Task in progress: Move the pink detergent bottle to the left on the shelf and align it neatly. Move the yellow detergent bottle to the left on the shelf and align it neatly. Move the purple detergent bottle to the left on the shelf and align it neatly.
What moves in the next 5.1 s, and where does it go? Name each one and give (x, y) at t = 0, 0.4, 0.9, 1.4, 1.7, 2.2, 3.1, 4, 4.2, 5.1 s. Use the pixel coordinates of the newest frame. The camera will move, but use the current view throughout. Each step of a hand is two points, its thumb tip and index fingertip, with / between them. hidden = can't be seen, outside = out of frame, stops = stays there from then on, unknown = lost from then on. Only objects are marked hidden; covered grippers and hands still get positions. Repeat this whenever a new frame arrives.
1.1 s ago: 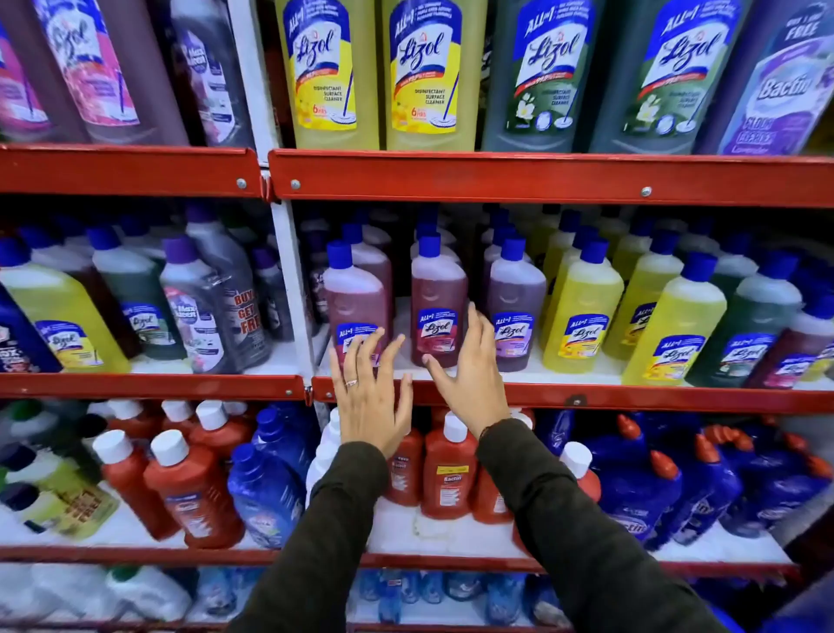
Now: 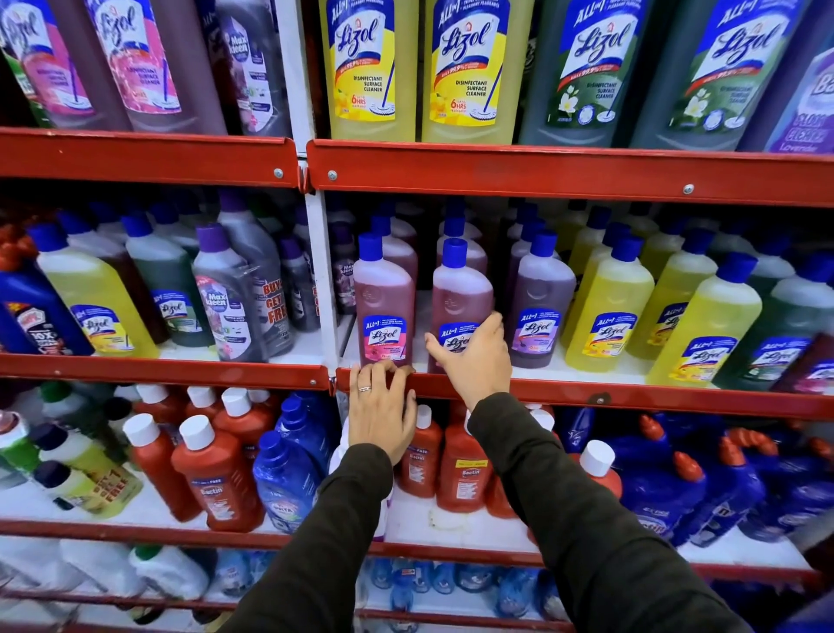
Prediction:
yellow Lizol bottle: (612, 305) (612, 305) (612, 305) (612, 305) (612, 305) (611, 302) (623, 316) stops
left hand: (407, 395)/(400, 379) (408, 394)/(400, 379) (408, 395)/(399, 380) (408, 390)/(397, 378) (406, 394)/(397, 378) (409, 391)/(396, 375) (462, 390)/(439, 361) (637, 341)/(594, 317) (621, 346)/(594, 324) (545, 335)/(521, 304)
right hand: (426, 335)/(480, 321) (496, 312)/(532, 301) (504, 322)/(561, 309) (508, 340)/(565, 322) (546, 329)/(586, 315) (572, 325)/(638, 315) (600, 331)/(645, 325) (665, 337)/(638, 331) (671, 344)/(656, 335) (575, 342)/(576, 319)

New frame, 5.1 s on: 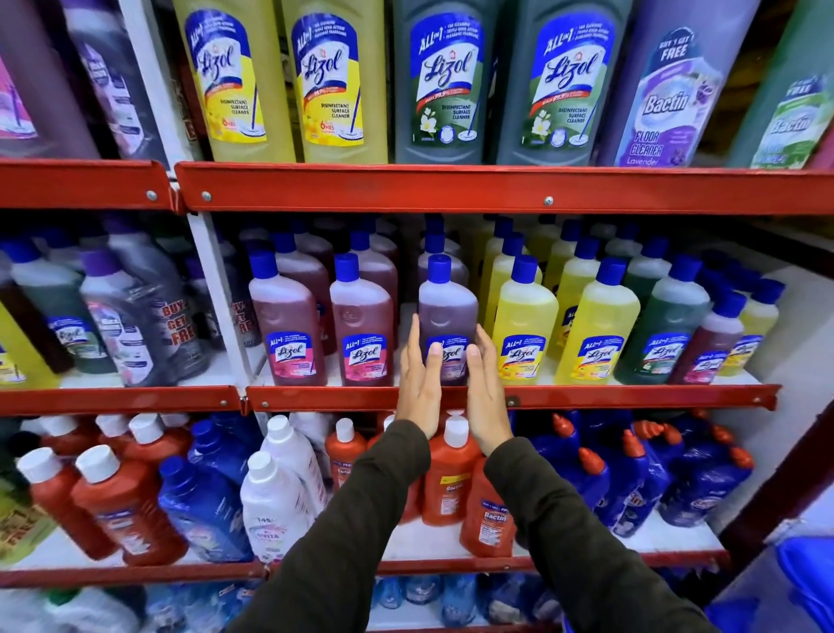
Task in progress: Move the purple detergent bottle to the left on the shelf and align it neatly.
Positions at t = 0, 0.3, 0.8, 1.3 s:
left hand: (436, 343)/(418, 314) (410, 350)/(407, 327) (349, 343)/(330, 315) (358, 347)/(331, 316)
right hand: (469, 348)/(475, 325) (471, 355)/(466, 352) (371, 351)/(389, 326) (371, 351)/(391, 328)

